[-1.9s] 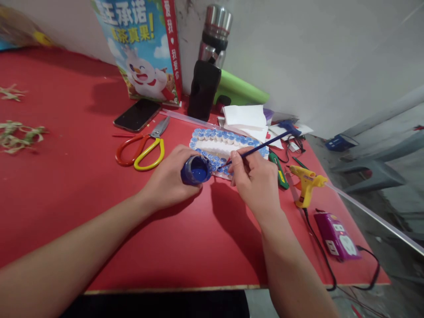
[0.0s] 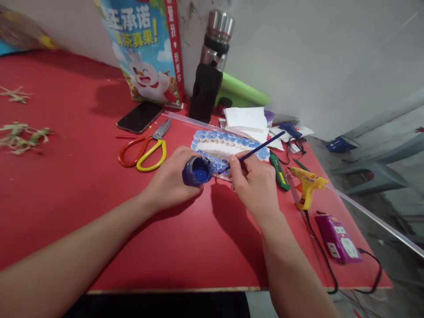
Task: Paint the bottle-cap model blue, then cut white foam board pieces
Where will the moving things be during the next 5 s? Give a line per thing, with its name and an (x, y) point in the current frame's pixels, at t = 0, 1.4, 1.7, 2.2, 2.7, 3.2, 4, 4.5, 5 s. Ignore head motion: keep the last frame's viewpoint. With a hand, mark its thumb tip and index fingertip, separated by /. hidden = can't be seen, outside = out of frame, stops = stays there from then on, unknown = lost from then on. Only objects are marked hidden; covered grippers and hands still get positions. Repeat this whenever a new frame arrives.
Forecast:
blue paint jar: (197, 171) (197, 171) (200, 176) (207, 188) (210, 189) (211, 188) (212, 195) stops
blue paintbrush: (253, 151) (262, 149) (268, 147) (265, 146) (329, 150) (279, 180) (290, 188) (310, 166) (346, 151)
left hand: (201, 182)/(204, 165) (201, 182)/(204, 165) (202, 188)/(208, 168) (209, 200)/(216, 181) (209, 206)/(216, 178) (212, 206)/(219, 176) (211, 216)/(220, 181) (208, 225)/(215, 175) (182, 139)/(183, 141)
right hand: (232, 157)/(231, 166) (238, 155)/(238, 163) (242, 152)/(240, 160) (242, 151)/(239, 160) (314, 140)/(293, 146) (266, 159)/(262, 143) (265, 164)/(248, 154) (277, 154)/(265, 158) (331, 131)/(294, 151)

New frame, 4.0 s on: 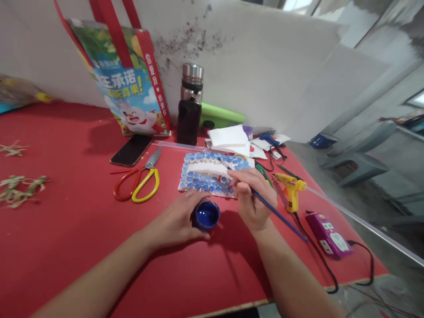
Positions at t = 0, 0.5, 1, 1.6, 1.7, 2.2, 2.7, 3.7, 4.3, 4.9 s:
blue paintbrush: (264, 201) (277, 180) (292, 169) (264, 183) (262, 183) (264, 185) (261, 180) (259, 179) (261, 180) (250, 183)
left hand: (209, 236)/(213, 200) (207, 246)/(207, 195) (173, 169)/(175, 168) (178, 171)/(179, 169) (178, 172)/(179, 169) (182, 175)/(184, 173) (182, 175)/(184, 176) (181, 174)/(184, 182) stops
right hand: (241, 184)/(228, 176) (250, 173)/(243, 177) (278, 156)/(260, 171) (246, 179)/(240, 185) (244, 178)/(239, 185) (243, 180)/(238, 185) (244, 177)/(240, 181) (242, 178)/(239, 182) (243, 179)/(239, 182) (233, 182)/(231, 187)

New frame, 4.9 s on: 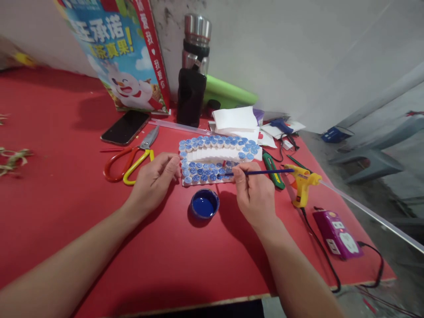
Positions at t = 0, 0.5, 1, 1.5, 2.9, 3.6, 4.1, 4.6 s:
blue paintbrush: (257, 172) (258, 175) (272, 173) (254, 172) (276, 169) (285, 174) (271, 182) (261, 173)
blue and white bottle-cap model: (216, 159) (216, 159) (216, 159) (216, 159) (216, 159) (216, 159) (214, 157) (207, 161)
left hand: (178, 158)/(183, 165) (179, 157)/(183, 165) (178, 158)/(182, 166) (179, 159)/(182, 169) (173, 155)/(174, 175) (162, 149)/(159, 141) (154, 121)/(164, 133) (169, 131)/(173, 148)
right hand: (236, 170)/(233, 175) (236, 170)/(233, 176) (247, 174)/(243, 175) (234, 174)/(231, 175) (251, 172)/(246, 174) (289, 149)/(281, 170) (269, 152)/(264, 174) (260, 147)/(255, 168)

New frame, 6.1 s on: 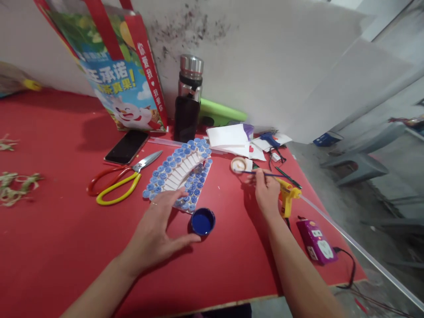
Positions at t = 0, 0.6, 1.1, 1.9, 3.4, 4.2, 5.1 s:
blue paint jar: (203, 222) (203, 222) (205, 221) (207, 215) (210, 214) (214, 217) (213, 226)
blue paintbrush: (264, 174) (256, 203) (247, 210) (225, 204) (233, 205) (239, 209) (242, 222)
white jar lid: (238, 165) (238, 206) (236, 212) (219, 211) (217, 210) (225, 214) (225, 223)
left hand: (197, 235)/(185, 192) (204, 250)/(200, 196) (209, 233)/(205, 192) (215, 221)/(208, 185) (222, 227)/(209, 179) (229, 231)/(226, 201) (234, 243)/(233, 210)
right hand: (259, 169)/(253, 173) (236, 219)/(246, 201) (234, 222)/(235, 211) (212, 227)/(210, 198) (216, 228)/(213, 191) (225, 230)/(216, 198) (228, 240)/(216, 207)

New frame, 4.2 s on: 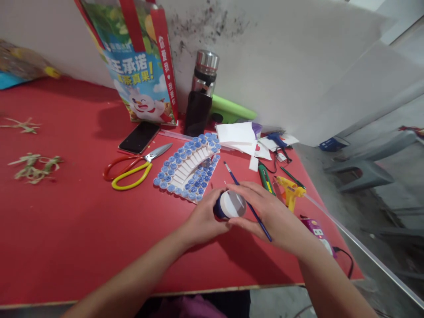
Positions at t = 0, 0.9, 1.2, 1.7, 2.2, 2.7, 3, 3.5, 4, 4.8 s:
blue paint jar: (221, 207) (220, 215) (219, 211) (219, 212) (215, 202) (217, 207) (219, 204) (219, 211) (217, 205) (230, 164)
blue paintbrush: (246, 200) (249, 212) (243, 208) (248, 208) (242, 204) (243, 204) (242, 210) (247, 209) (244, 211) (247, 156)
white jar lid: (233, 204) (233, 211) (231, 207) (232, 208) (225, 196) (228, 200) (229, 198) (228, 206) (226, 199) (235, 157)
left hand: (234, 221)/(232, 193) (239, 232)/(239, 202) (237, 222)/(234, 202) (243, 230)/(237, 203) (231, 214)/(227, 195) (233, 218)/(231, 197) (226, 213)/(227, 192) (238, 225)/(235, 194) (228, 216)/(228, 192) (225, 208)/(223, 184)
right hand: (232, 218)/(225, 189) (235, 227)/(225, 197) (227, 220)/(224, 193) (231, 229)/(225, 194) (218, 209)/(228, 192) (221, 215)/(226, 191) (219, 210)/(230, 189) (226, 222)/(228, 195) (223, 213)/(229, 194) (234, 163)/(239, 150)

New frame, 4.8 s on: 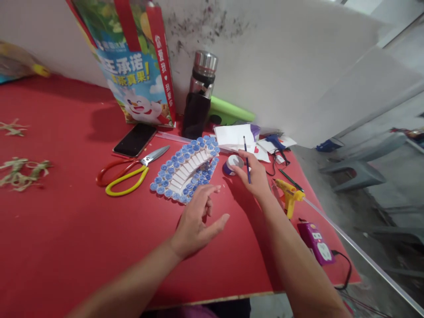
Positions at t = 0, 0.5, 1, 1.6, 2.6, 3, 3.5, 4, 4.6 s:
blue paintbrush: (247, 160) (262, 165) (267, 154) (233, 154) (231, 157) (230, 151) (231, 152) (236, 157) (199, 186)
left hand: (225, 214)/(223, 190) (227, 218)/(230, 204) (228, 218)/(231, 218) (228, 220)/(227, 225) (229, 219)/(226, 227) (226, 217)/(225, 224) (225, 215)/(224, 223) (225, 216)/(224, 224) (209, 193)/(218, 192)
right hand: (234, 166)/(238, 153) (239, 191)/(254, 150) (262, 169)/(255, 165) (244, 165)/(234, 155) (231, 163)/(236, 152) (229, 160)/(236, 149) (229, 161)/(236, 150) (248, 167)/(243, 158) (214, 208)/(207, 213)

